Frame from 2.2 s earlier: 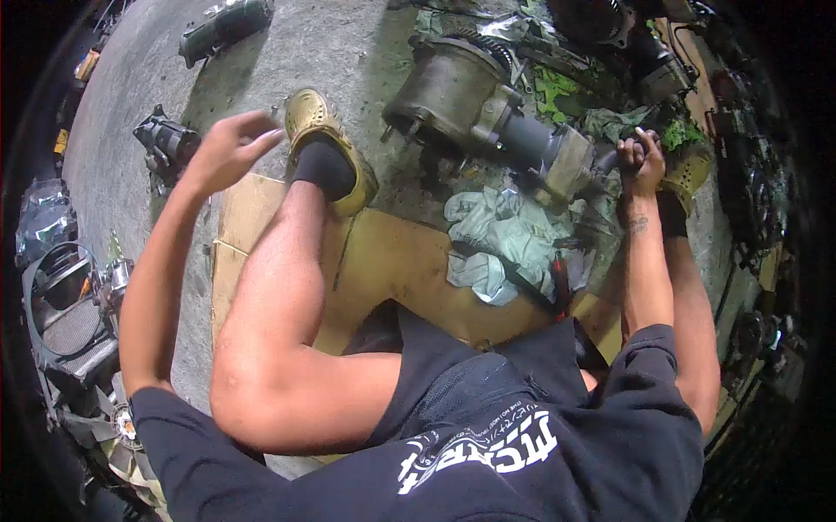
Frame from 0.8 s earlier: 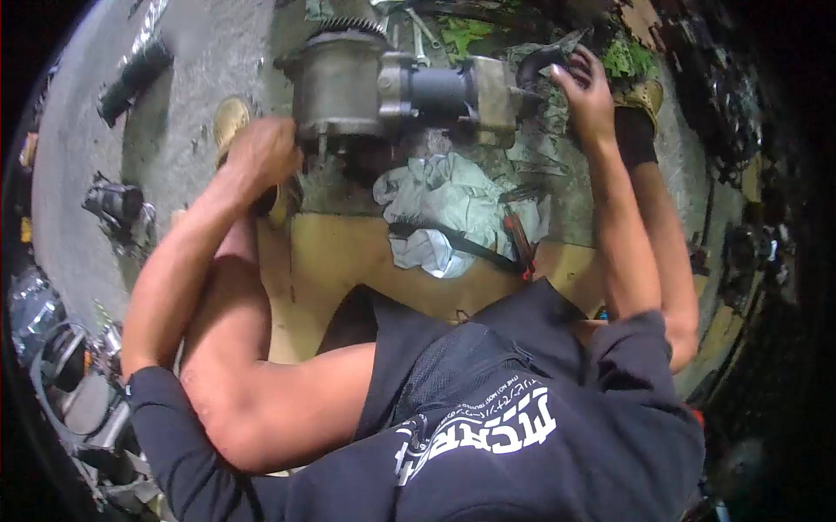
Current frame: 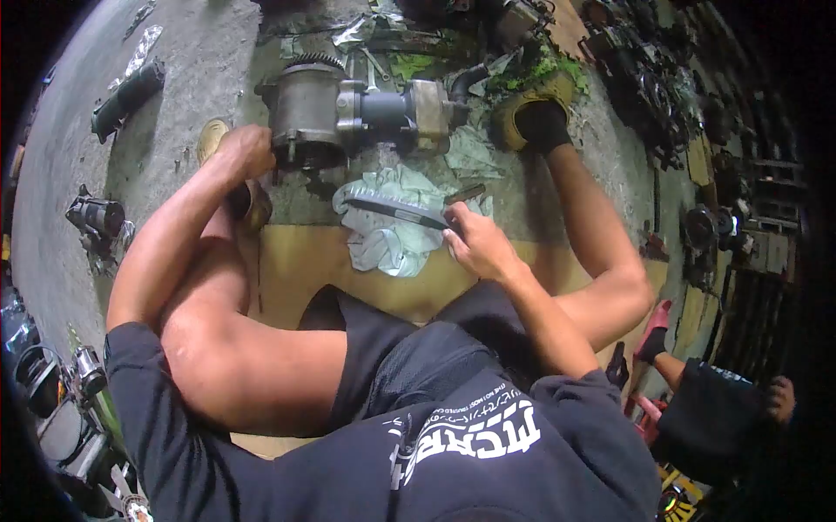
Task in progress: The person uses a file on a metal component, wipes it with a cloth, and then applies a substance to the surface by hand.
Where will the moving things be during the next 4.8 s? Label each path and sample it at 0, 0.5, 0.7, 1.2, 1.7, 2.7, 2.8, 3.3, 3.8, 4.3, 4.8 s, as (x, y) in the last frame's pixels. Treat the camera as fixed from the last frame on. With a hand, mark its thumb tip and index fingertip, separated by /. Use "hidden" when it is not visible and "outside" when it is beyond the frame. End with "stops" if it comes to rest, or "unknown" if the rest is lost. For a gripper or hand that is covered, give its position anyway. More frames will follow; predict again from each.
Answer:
long black wire brush: (408, 213) (453, 181) (464, 125) (456, 8) (458, 9) (419, 48) (438, 26) (433, 58) (422, 75) (507, 77) (516, 62)
right hand: (452, 240)/(450, 220) (459, 214)/(461, 172) (475, 194)/(481, 139) (468, 37)/(466, 14) (471, 37)/(468, 8) (444, 76)/(438, 64) (460, 57)/(433, 33) (466, 97)/(455, 72) (442, 108)/(429, 81) (535, 138)/(532, 94) (530, 116)/(534, 83)

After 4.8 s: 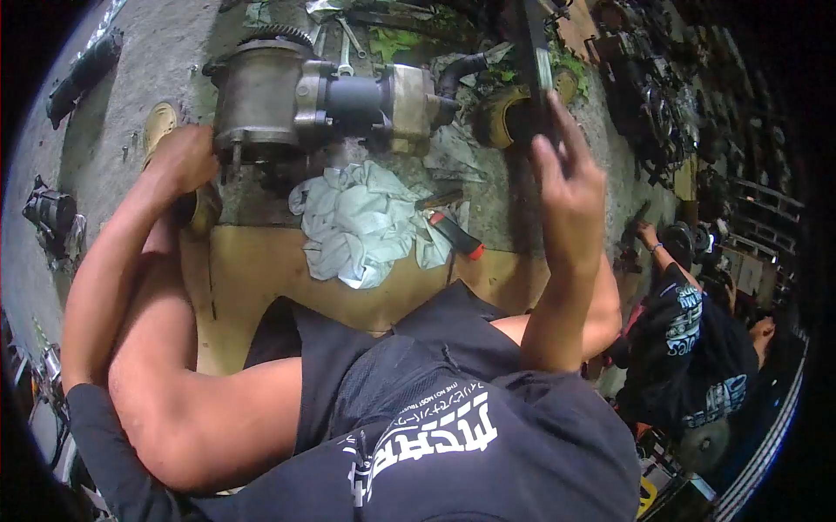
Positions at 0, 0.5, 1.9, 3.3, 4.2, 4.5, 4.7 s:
long black wire brush: (538, 72) (418, 154) (383, 143) (428, 190) (484, 164) (429, 180) (492, 183)
left hand: (207, 154)/(197, 152) (203, 160)/(193, 148) (209, 149)/(208, 143) (279, 154)/(289, 138) (261, 110)/(280, 80) (252, 104)/(275, 84) (254, 104)/(277, 85)
right hand: (540, 141)/(552, 99) (401, 201)/(401, 199) (346, 197)/(358, 187) (446, 223)/(440, 226) (518, 166)/(537, 172) (470, 182)/(491, 183) (530, 197)/(540, 204)

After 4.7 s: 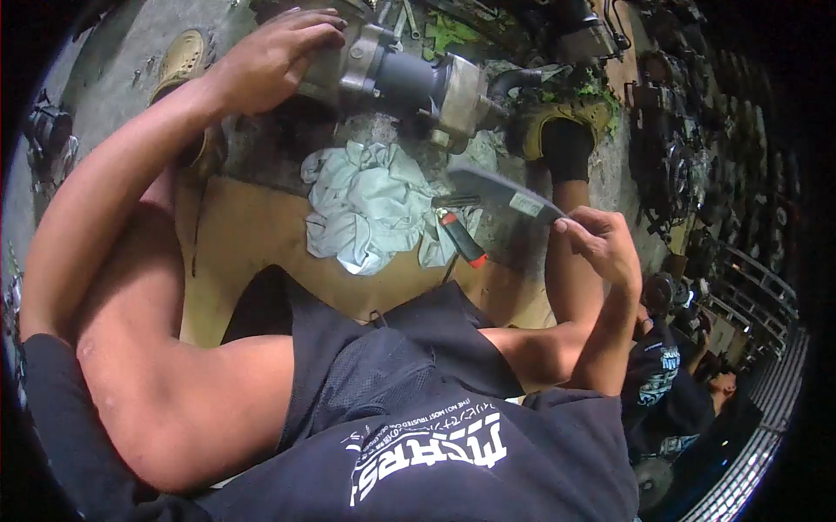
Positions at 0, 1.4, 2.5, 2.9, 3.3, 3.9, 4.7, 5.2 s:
long black wire brush: (522, 201) (481, 144) (525, 171) (498, 78) (482, 130) (530, 186) (425, 194) (425, 194)
black and orange utility knife: (462, 239) (462, 239) (462, 239) (462, 239) (462, 239) (462, 239) (461, 233) (492, 199)
left hand: (304, 53)/(335, 39) (304, 52)/outside (331, 29)/outside (321, 37)/outside (313, 23)/outside (314, 30)/outside (312, 31)/outside (310, 33)/outside
right hand: (557, 224)/(562, 232) (462, 185)/(446, 202) (494, 229)/(529, 195) (485, 124)/(498, 92) (456, 188)/(479, 144) (496, 219)/(527, 201) (445, 224)/(453, 216) (490, 212)/(502, 191)

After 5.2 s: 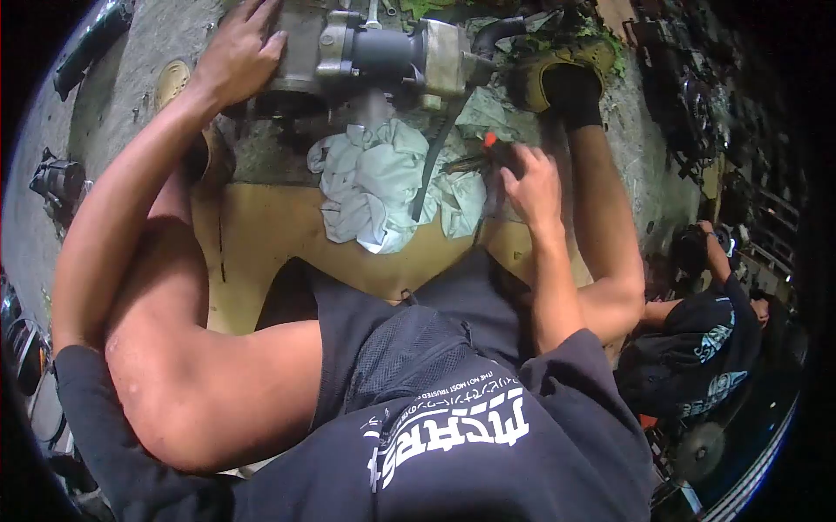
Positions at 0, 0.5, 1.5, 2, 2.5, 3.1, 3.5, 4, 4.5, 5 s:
black and orange utility knife: (504, 157) (493, 141) stops
small stained cloth strip: (462, 206) (445, 241) (433, 77) (451, 62) (437, 67) (442, 62) (439, 60) (430, 75) (421, 88) (426, 82)
right hand: (505, 170)/(513, 147) (459, 262)/(453, 242) (451, 78)/(443, 54) (452, 21)/(444, 9) (458, 60)/(441, 45) (438, 18)/(430, 3) (441, 22)/(429, 8) (447, 62)/(435, 47) (446, 92)/(436, 72) (451, 74)/(438, 57)

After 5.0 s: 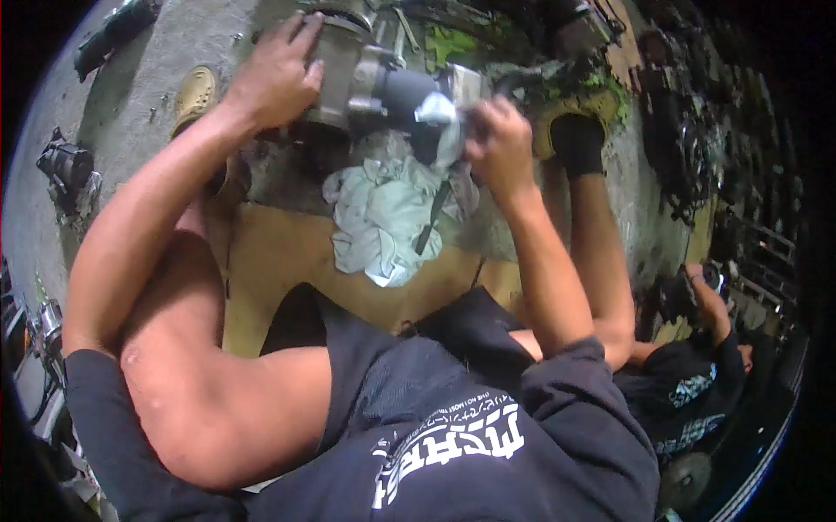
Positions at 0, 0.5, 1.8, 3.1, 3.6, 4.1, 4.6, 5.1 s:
small stained cloth strip: (448, 130) (436, 148) (458, 114) (481, 183) (480, 140) (480, 138) (477, 143) (473, 142)
right hand: (472, 125)/(462, 107) (455, 146)/(449, 135) (479, 97)/(479, 83) (519, 186)/(502, 165) (496, 124)/(496, 111) (488, 125)/(497, 117) (485, 131)/(489, 124) (479, 120)/(486, 114)

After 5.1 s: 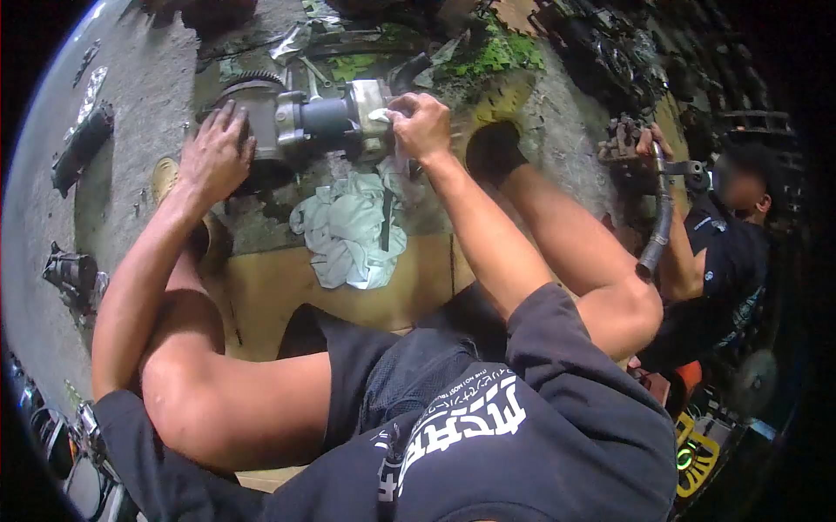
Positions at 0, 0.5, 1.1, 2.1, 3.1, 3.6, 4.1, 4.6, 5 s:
small stained cloth strip: (391, 133) (383, 133) (392, 134) (406, 121) (398, 120) (376, 133) (420, 122) (429, 114) (394, 111)
right hand: (386, 113)/(391, 107) (379, 112)/(383, 102) (391, 118)/(402, 114) (382, 87)/(388, 78) (374, 92)/(377, 84) (378, 134)/(383, 128) (432, 114)/(435, 113) (434, 93)/(443, 90) (397, 118)/(399, 105)

